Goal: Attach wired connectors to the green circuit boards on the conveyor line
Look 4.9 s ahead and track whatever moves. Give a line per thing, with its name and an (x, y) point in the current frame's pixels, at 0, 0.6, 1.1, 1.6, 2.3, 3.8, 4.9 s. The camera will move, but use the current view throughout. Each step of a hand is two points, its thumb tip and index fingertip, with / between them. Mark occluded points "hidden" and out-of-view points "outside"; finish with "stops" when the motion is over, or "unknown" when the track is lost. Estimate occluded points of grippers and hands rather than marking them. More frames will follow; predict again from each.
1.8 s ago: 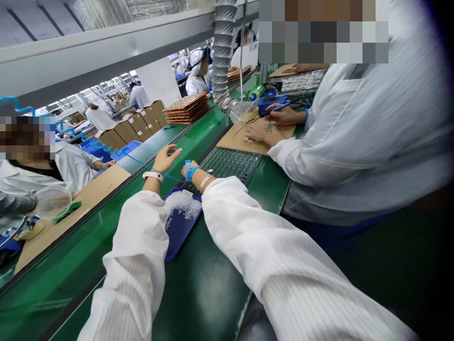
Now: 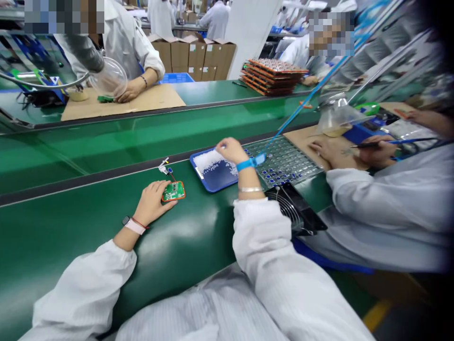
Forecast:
green circuit board in orange housing with wired connectors: (174, 191) (173, 197) (166, 198) (165, 201) (167, 195) (160, 198) (118, 118)
left hand: (176, 201)/(172, 182) (177, 205)/(173, 189) (175, 194)/(176, 190) (174, 191)/(176, 194) (173, 194)/(175, 191) (173, 191)/(175, 194) (132, 136)/(117, 127)
right hand: (219, 146)/(219, 148) (221, 164)/(221, 166) (191, 176)/(191, 180) (178, 190)/(179, 194) (221, 164)/(222, 170) (177, 190)/(179, 194) (181, 174)/(182, 180)

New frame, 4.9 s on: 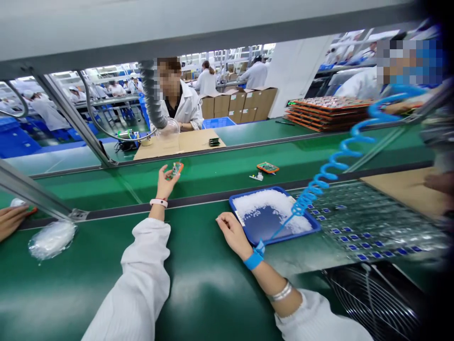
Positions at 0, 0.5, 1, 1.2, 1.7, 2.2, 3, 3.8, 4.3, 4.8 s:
green circuit board in orange housing with wired connectors: (175, 170) (176, 184) (181, 190) stops
green circuit board in orange housing with wired connectors: (267, 168) (267, 168) (267, 168) (267, 168) (267, 168) (267, 168) (241, 172) (246, 182) (210, 241) (209, 248)
left hand: (178, 175)/(168, 167) (181, 185)/(179, 191) (198, 194)/(197, 185) (202, 199)/(196, 186) (201, 200)/(195, 191) (200, 197)/(195, 193) (228, 175)/(222, 173) (213, 185)/(215, 180) (210, 253)/(211, 236) (214, 260)/(214, 237)
right hand: (218, 218)/(219, 224) (217, 222)/(217, 226) (216, 227)/(216, 231) (215, 228)/(216, 232) (212, 229)/(215, 233) (212, 230)/(215, 235) (215, 228)/(214, 231) (257, 209)/(255, 211) (262, 213)/(261, 217) (264, 212)/(264, 215)

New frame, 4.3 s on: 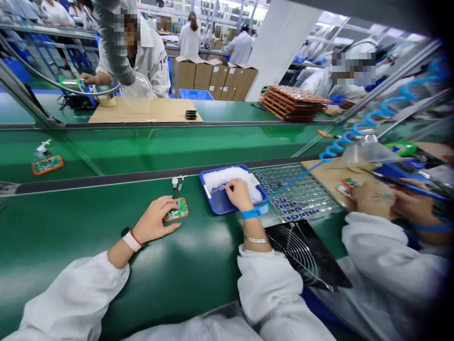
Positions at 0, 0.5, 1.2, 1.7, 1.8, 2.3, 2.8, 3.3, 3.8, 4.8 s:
green circuit board in orange housing with wired connectors: (176, 209) (171, 216) (163, 221) (148, 226) (144, 227) (150, 221) (156, 220) (152, 217) (134, 225) (150, 230)
left hand: (177, 221)/(180, 207) (181, 227)/(182, 207) (182, 229)/(183, 209) (182, 214)/(182, 209) (180, 210)/(183, 211) (180, 210)/(181, 214) (180, 213)/(182, 208) (180, 214)/(183, 210) (180, 212)/(183, 206) (181, 208)/(183, 212)
right hand: (227, 186)/(226, 189) (229, 184)/(228, 188) (229, 188)/(229, 191) (200, 198)/(199, 202) (186, 207)/(186, 212) (185, 210)/(185, 215) (222, 184)/(222, 187) (229, 187)/(229, 191) (211, 191)/(210, 194) (187, 207)/(187, 212)

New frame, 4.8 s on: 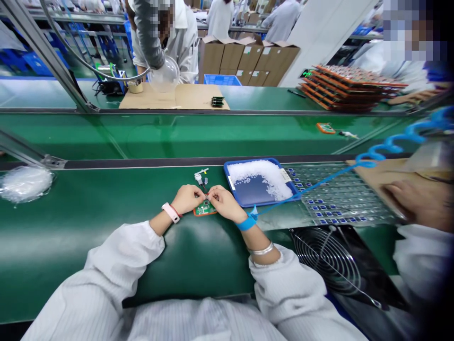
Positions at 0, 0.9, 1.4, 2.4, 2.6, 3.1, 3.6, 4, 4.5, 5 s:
green circuit board in orange housing with wired connectors: (205, 207) (220, 185) (182, 140) (192, 116) stops
left hand: (204, 197)/(205, 201) (198, 184)/(197, 169) (180, 152)/(177, 137) (202, 204)/(204, 205) (203, 202)/(202, 205) (206, 202)/(204, 205) (205, 200)/(206, 201) (206, 203)/(205, 203) (208, 207)/(205, 209) (207, 206)/(210, 206)
right hand: (209, 197)/(209, 201) (214, 187)/(213, 192) (211, 190)/(211, 194) (212, 208)/(205, 215) (215, 203)/(206, 211) (222, 199)/(213, 208) (224, 194)/(214, 202) (227, 197)/(215, 204) (226, 197)/(215, 205) (230, 196)/(218, 204)

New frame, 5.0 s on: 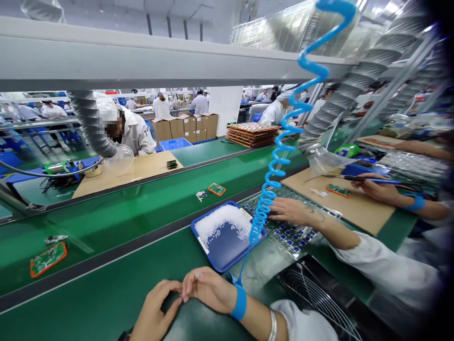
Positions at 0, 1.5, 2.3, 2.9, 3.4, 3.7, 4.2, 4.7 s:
green circuit board in orange housing with wired connectors: (216, 189) (216, 189) (216, 189) (171, 207) (163, 222) (149, 290) (148, 296) (149, 295)
left hand: (182, 295)/(185, 292) (181, 300)/(183, 303) (179, 293)/(181, 294) (180, 208)/(172, 215) (161, 223)/(156, 232) (164, 274)/(161, 277) (167, 278)/(167, 281) (172, 275)/(174, 279)
right hand: (197, 273)/(188, 290) (197, 272)/(190, 292) (196, 269)/(190, 286) (222, 227)/(223, 230) (221, 230)/(222, 234) (200, 245)/(201, 250) (177, 281)/(179, 289) (175, 274)/(176, 280)

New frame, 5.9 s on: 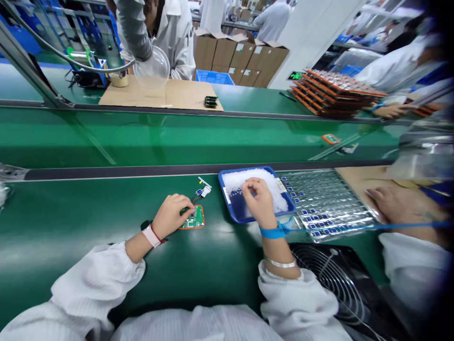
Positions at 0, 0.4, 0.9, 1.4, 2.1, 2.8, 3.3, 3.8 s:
green circuit board in orange housing with wired connectors: (192, 218) (193, 218) (190, 218) (190, 220) (190, 213) (167, 152) (154, 150) (138, 151)
left hand: (195, 210)/(193, 212) (194, 209)/(193, 212) (193, 206)/(194, 208) (193, 208)/(194, 212) (192, 222)/(191, 196) (171, 159)/(165, 139) (165, 156)/(166, 146) (165, 155)/(165, 146)
right hand: (242, 187)/(240, 190) (247, 191)/(247, 195) (225, 196)/(224, 200) (198, 209)/(198, 213) (209, 200)/(205, 203) (209, 199)/(206, 201) (208, 201)/(207, 204) (206, 202)/(207, 207)

